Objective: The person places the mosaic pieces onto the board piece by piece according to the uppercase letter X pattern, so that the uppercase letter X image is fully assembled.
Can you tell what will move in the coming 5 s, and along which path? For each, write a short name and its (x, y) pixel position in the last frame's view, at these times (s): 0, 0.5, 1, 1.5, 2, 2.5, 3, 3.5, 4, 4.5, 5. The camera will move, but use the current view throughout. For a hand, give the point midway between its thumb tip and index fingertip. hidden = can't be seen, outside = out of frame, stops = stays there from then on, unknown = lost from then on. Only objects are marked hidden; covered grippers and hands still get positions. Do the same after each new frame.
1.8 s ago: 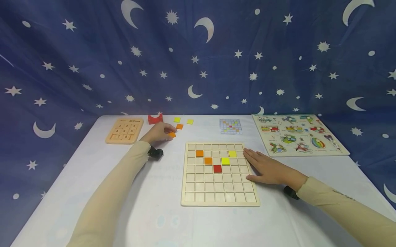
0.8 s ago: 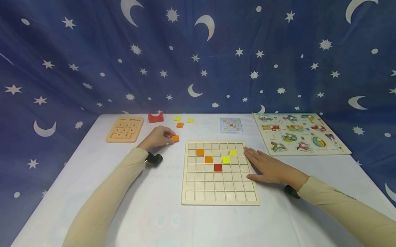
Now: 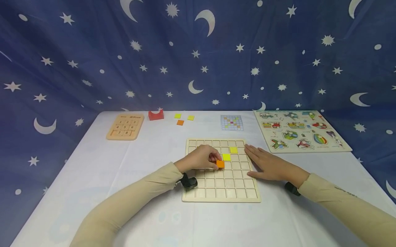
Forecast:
orange square mosaic tile: (220, 164) (228, 173) stops
orange square mosaic tile: (180, 123) (180, 123) (180, 123) (180, 123) (180, 123) (180, 123) (183, 126) (186, 128) (190, 128) (219, 149) (237, 179)
left hand: (219, 165) (227, 175) (225, 172) (204, 133) (183, 123) (179, 123) (183, 126) (185, 129) (189, 130) (216, 151) (234, 180)

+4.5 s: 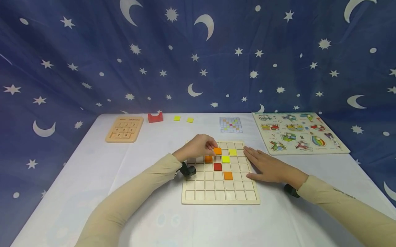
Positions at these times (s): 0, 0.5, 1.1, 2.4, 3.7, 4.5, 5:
orange square mosaic tile: (218, 151) (236, 181) (239, 185) stops
left hand: (215, 153) (233, 182) (238, 186) (210, 138) (189, 121) (189, 124) (190, 125)

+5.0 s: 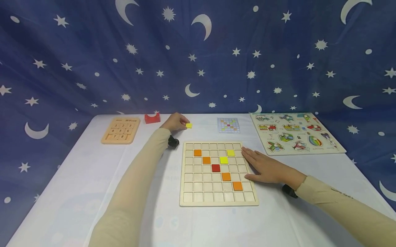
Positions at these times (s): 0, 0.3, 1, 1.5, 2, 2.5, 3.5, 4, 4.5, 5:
yellow square mosaic tile: (189, 126) (189, 125) (189, 126) (191, 125) (203, 136) (208, 161) (208, 177) stops
left hand: (187, 126) (187, 126) (187, 127) (190, 126) (202, 138) (206, 164) (204, 177) (203, 168) (191, 135) (181, 121)

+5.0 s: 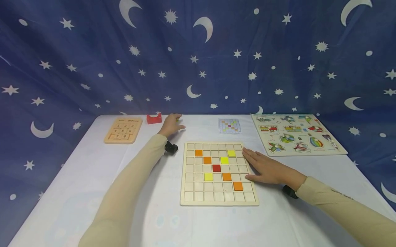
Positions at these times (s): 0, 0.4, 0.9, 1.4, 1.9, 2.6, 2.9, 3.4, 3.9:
yellow square mosaic tile: (176, 120) (177, 120) (177, 120) (182, 124) (185, 126) (186, 129) (186, 129) (194, 139) (198, 167)
left hand: (183, 121) (180, 122) (179, 122) (182, 125) (183, 127) (184, 130) (184, 130) (192, 141) (196, 168)

